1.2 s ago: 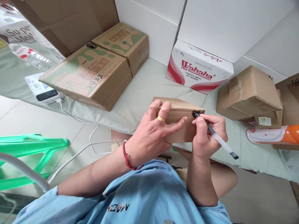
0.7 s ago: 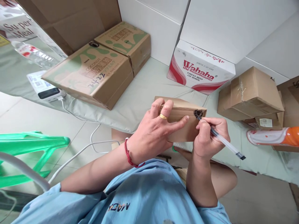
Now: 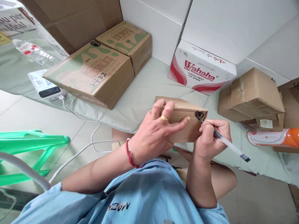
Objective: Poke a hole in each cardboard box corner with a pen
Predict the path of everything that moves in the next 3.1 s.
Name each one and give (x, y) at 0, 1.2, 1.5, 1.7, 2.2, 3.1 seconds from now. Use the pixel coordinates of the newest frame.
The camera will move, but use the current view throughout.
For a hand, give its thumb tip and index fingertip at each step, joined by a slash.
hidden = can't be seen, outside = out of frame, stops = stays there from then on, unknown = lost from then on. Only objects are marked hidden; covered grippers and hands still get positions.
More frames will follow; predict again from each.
black smartphone: hidden (209, 136) (209, 136) (208, 136) (206, 137) (220, 133)
left hand: (166, 136)/(188, 120) (168, 134)/(188, 118) (167, 133)/(188, 117) (168, 133)/(188, 117) (168, 132)/(188, 115) (174, 131)/(187, 112)
right hand: (208, 124)/(205, 126) (225, 145)/(223, 143) (225, 141)/(235, 137) (202, 142)/(219, 140) (199, 138)/(211, 138) (187, 134)/(214, 125)

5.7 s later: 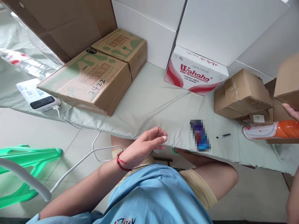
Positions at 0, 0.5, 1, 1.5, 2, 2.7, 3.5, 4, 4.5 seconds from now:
coconut-print box marked 2422: (88, 81) (88, 81) (88, 81) (98, 78) (100, 80) (112, 117) (109, 110) (162, 110) (169, 108)
left hand: (171, 136)/(167, 139) (156, 121)/(153, 122) (107, 102)/(59, 82) (115, 98)/(81, 63) (115, 96)/(94, 68) (129, 167)/(127, 178) (53, 121)/(84, 118) (147, 146)/(139, 121) (139, 127)/(134, 110)

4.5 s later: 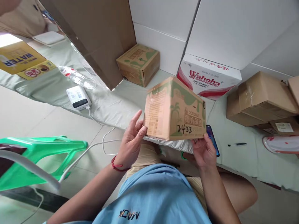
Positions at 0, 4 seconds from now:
coconut-print box marked 2422: (175, 110) (174, 123)
left hand: (146, 125)/(144, 111) (130, 125)/(140, 122)
right hand: (205, 133)/(202, 128) (210, 142)/(212, 124)

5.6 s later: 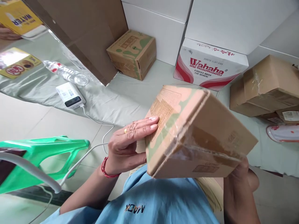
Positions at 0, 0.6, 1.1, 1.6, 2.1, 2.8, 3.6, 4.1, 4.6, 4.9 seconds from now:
pen: (244, 135) (244, 135) (244, 135) (237, 134) (254, 126) (224, 112) (218, 109) (222, 112) (218, 112) (217, 110)
coconut-print box marked 2422: (196, 134) (181, 129) (175, 122) (171, 121) (175, 123) (170, 121) stops
left hand: (158, 155)/(155, 127) (148, 123)/(147, 124) (151, 126)/(145, 114) (201, 116)/(199, 113) (194, 102)/(189, 107) (198, 138)/(194, 125) (191, 149)/(196, 125) stops

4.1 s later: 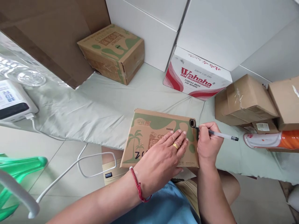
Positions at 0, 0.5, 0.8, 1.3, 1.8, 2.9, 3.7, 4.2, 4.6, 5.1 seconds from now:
pen: (219, 134) (215, 133) (214, 132) (215, 132) (220, 135) (218, 132) (224, 147) (228, 154) stops
black smartphone: (197, 133) (197, 133) (197, 133) (197, 133) (197, 133) (197, 133) (197, 133) (205, 147) (212, 154) (229, 171)
right hand: (202, 127)/(201, 130) (201, 122)/(200, 124) (198, 121)/(198, 123) (202, 122)/(201, 124) (204, 126)/(203, 129) (200, 125)/(198, 128) (219, 148)/(222, 149) (195, 151)/(207, 147) (201, 153)/(208, 147) (188, 157)/(207, 145)

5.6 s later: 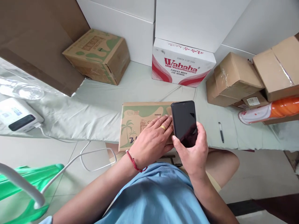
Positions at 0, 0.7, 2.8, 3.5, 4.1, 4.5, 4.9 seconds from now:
coconut-print box marked 2422: (150, 126) (150, 126) (77, 118) (71, 117) (70, 117) (72, 117) (67, 117)
coconut-print cardboard box: (98, 56) (98, 56) (98, 56) (93, 53) (90, 53) (94, 53) (104, 55)
right hand: (174, 135)/(195, 122) (174, 135)/(194, 122) (112, 88)/(115, 91) (102, 65)/(96, 51) (105, 61)/(106, 57) (69, 66)/(68, 61) (102, 80)/(112, 82)

